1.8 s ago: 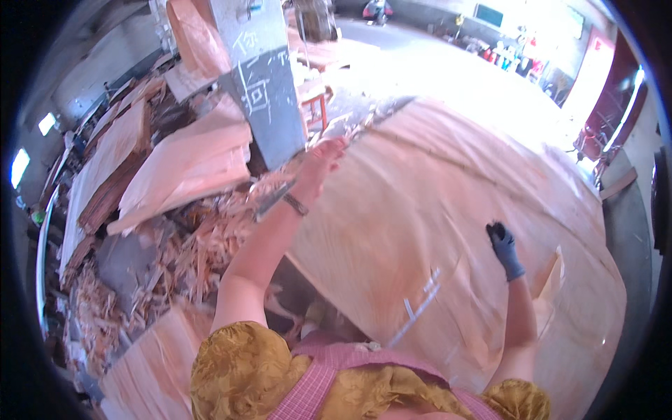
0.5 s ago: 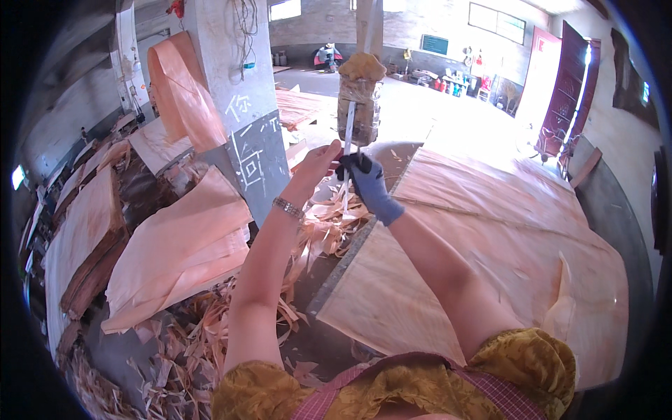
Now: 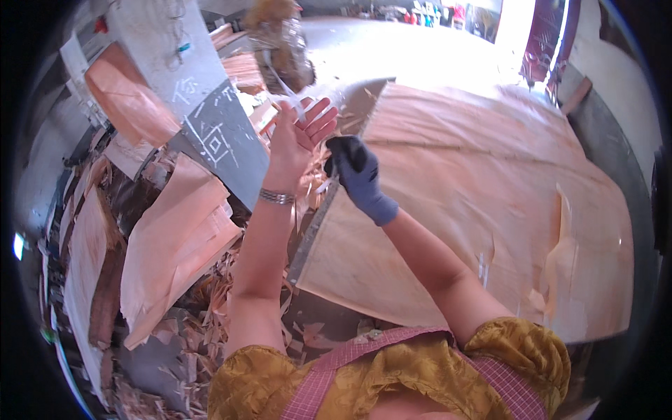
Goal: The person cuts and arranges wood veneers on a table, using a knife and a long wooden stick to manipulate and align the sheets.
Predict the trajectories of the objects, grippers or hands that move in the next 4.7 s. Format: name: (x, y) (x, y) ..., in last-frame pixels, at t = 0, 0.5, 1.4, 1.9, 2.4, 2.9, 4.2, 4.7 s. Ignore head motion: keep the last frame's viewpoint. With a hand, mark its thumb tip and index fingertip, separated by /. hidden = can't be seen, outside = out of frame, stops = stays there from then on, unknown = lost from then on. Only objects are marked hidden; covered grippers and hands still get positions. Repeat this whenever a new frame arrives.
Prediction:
small utility knife: (332, 168) (474, 217) (512, 226) (529, 225) (522, 211) (577, 258) (473, 354) (363, 325)
curled veneer scrap: (560, 252) (560, 252) (560, 252) (560, 252) (560, 252) (560, 253) (450, 413) (381, 357)
short white tape strip: (332, 189) (475, 231) (503, 211) (521, 218) stops
left hand: (283, 102)/(313, 101) (473, 196)/(465, 201) (500, 222)/(503, 211) (514, 227)/(520, 214) (512, 219)/(515, 206) (512, 217)/(518, 201) (338, 278)/(339, 252) (280, 237)/(282, 216)
right hand: (331, 153)/(331, 147) (474, 205)/(477, 195) (505, 226)/(503, 230) (523, 224)/(521, 228) (518, 214)/(521, 214) (572, 257)/(572, 259) (468, 357)/(472, 356) (365, 321)/(364, 326)

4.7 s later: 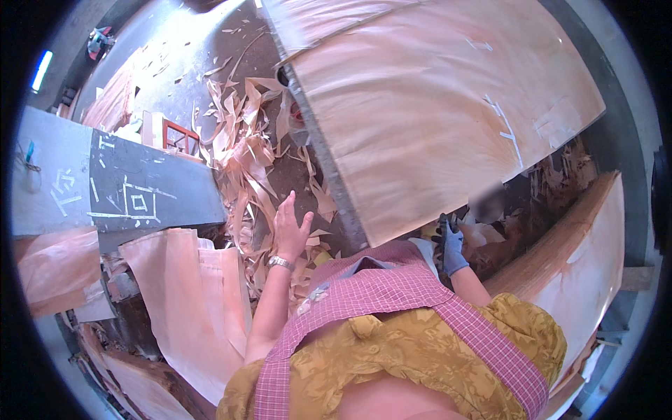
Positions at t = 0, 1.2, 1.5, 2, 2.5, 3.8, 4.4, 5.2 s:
small utility knife: (443, 223) (433, 236) (411, 246) (380, 8) outside (331, 155) (381, 306) (407, 326)
long bamboo stick: (352, 25) (366, 29) (374, 20) (404, 50) hidden hidden hidden hidden
large veneer sheet: (430, 94) (407, 92) (413, 71) (383, 7) outside (389, 8) (459, 109) (479, 163)
short white tape strip: (484, 46) (484, 46) (431, 3) outside hidden hidden hidden hidden
left hand: (309, 214)/(292, 192) (302, 69)/(297, 60) (304, 58)/(303, 57) (306, 84)/(308, 82) (308, 114)/(321, 104) (274, 42)/(283, 51) (295, 92)/(296, 96) (332, 123)/(328, 126)
right hand: (443, 218)/(442, 222) (416, 230)/(425, 231) (450, 200)/(458, 200) (363, 10)/(375, 16) outside (326, 143)/(324, 154) (378, 293)/(371, 296) (406, 318)/(401, 319)

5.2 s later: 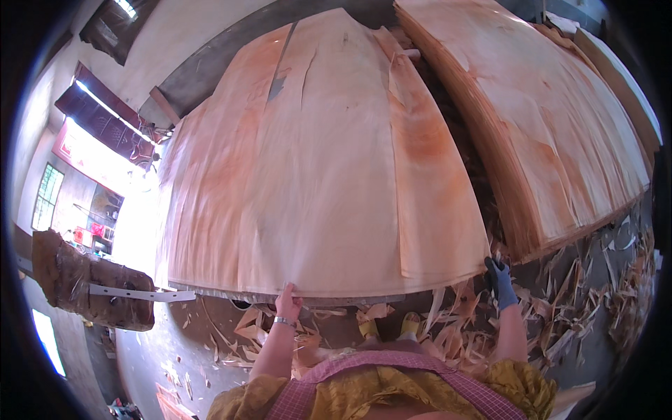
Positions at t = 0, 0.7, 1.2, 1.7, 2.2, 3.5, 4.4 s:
small utility knife: (497, 258) (479, 262) (445, 285) hidden hidden (440, 383) outside
long bamboo stick: hidden hidden hidden (403, 252) (425, 164) hidden hidden
large veneer sheet: (352, 168) (345, 177) (335, 184) (331, 182) (340, 166) stops
left hand: (290, 284)/(291, 288) (309, 282)/(299, 259) (317, 284)/(298, 256) (314, 285)/(298, 256) (324, 284)/(307, 257) (299, 260)/(287, 242) (495, 285)/(507, 268)
right hand: (487, 259)/(488, 263) (474, 261)/(473, 259) (442, 282)/(443, 281) (420, 305)/(422, 304) (457, 319)/(454, 323) (437, 383)/(439, 384) outside

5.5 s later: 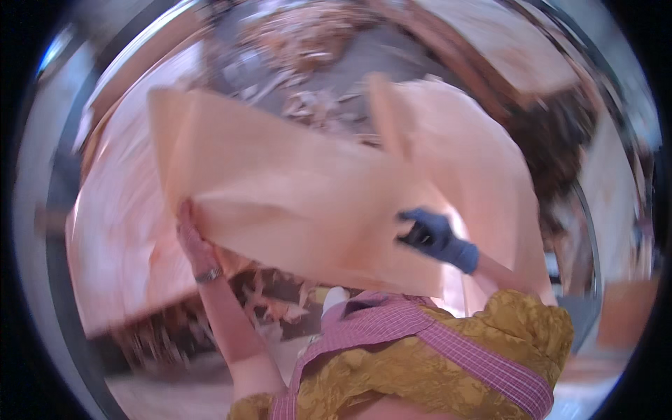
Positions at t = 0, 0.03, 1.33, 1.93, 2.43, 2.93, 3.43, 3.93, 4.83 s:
small utility knife: (404, 238) (393, 223) (135, 389) (145, 410) outside outside outside outside outside
rectangular veneer piece: (299, 199) (276, 205) (177, 393) (175, 400) (186, 412) (204, 418) (211, 414) outside (203, 413)
left hand: (187, 212)/(186, 202) (170, 227)/(171, 219) outside outside outside/(219, 419) outside outside/(197, 417) outside outside
right hand: (403, 244)/(401, 217) (390, 227)/(391, 196) (131, 384)/(130, 385) (142, 407)/(142, 408) outside outside outside outside outside

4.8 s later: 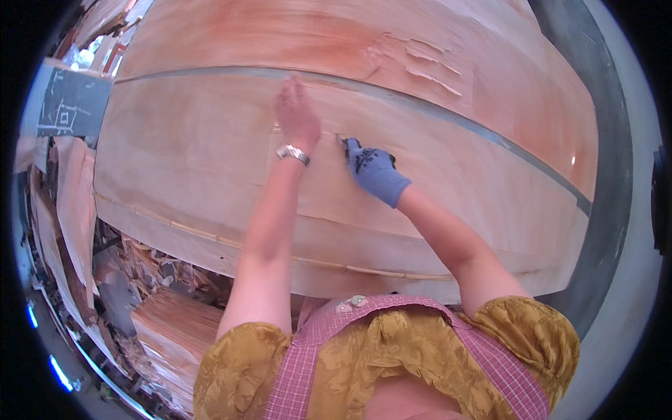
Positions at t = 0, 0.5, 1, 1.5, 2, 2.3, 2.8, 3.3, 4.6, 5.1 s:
small utility knife: (344, 143) (440, 186) (516, 158) (449, 279) (409, 403) (393, 377) (342, 320) (169, 272) (27, 179) (58, 227)
rectangular veneer piece: (420, 173) (420, 173) (420, 173) (466, 234) (471, 338) (453, 343) (431, 378) hidden hidden hidden
left hand: (314, 103)/(306, 84) (347, 119)/(336, 98) (345, 122)/(341, 101) (351, 118)/(339, 95) (323, 111)/(324, 87) (298, 111)/(305, 102) (155, 251)/(152, 235) unknown
right hand: (352, 156)/(356, 147) (455, 187)/(449, 183) (513, 167)/(511, 161) (459, 280)/(458, 268) (407, 399)/(413, 397) (389, 379)/(400, 376) (340, 320)/(341, 316) (168, 272)/(166, 269) (25, 178)/(26, 175) (49, 224)/(45, 197)

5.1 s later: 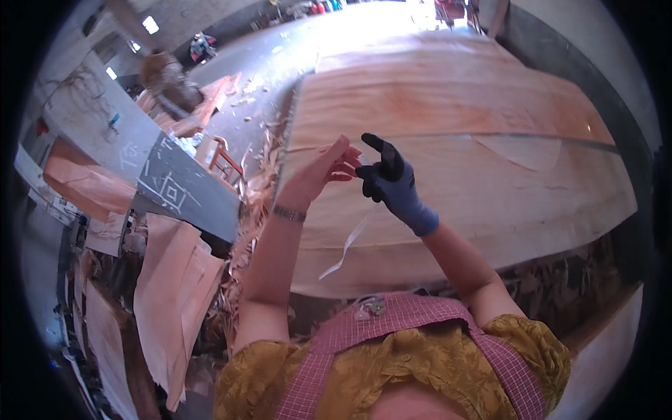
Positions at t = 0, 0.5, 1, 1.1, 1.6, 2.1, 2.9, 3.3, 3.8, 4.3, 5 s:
small utility knife: (382, 173) (504, 189) (502, 183) (502, 182) (542, 176) (546, 180) (565, 156) (566, 152) (554, 162) (568, 191) (567, 204)
long white tape strip: (352, 239) (492, 183) (492, 172) (493, 170) (536, 167) (548, 175) (565, 168) (570, 171) (560, 161) (569, 185) (568, 187)
left hand: (344, 138)/(356, 157) (479, 160)/(470, 161) (481, 144)/(477, 142) (484, 149)/(481, 146) (488, 157)/(491, 151) (523, 186)/(526, 173) (555, 155)/(556, 147) (559, 159)/(559, 153) (554, 172)/(555, 160) (557, 181)/(560, 171) (560, 210)/(563, 196)
right hand: (359, 170)/(364, 140) (496, 187)/(491, 189) (495, 180)/(492, 183) (494, 181)/(492, 184) (535, 177)/(533, 182) (544, 181)/(543, 185) (561, 158)/(560, 162) (564, 156)/(564, 160) (553, 166)/(556, 170) (564, 192)/(562, 195) (567, 206)/(569, 208)

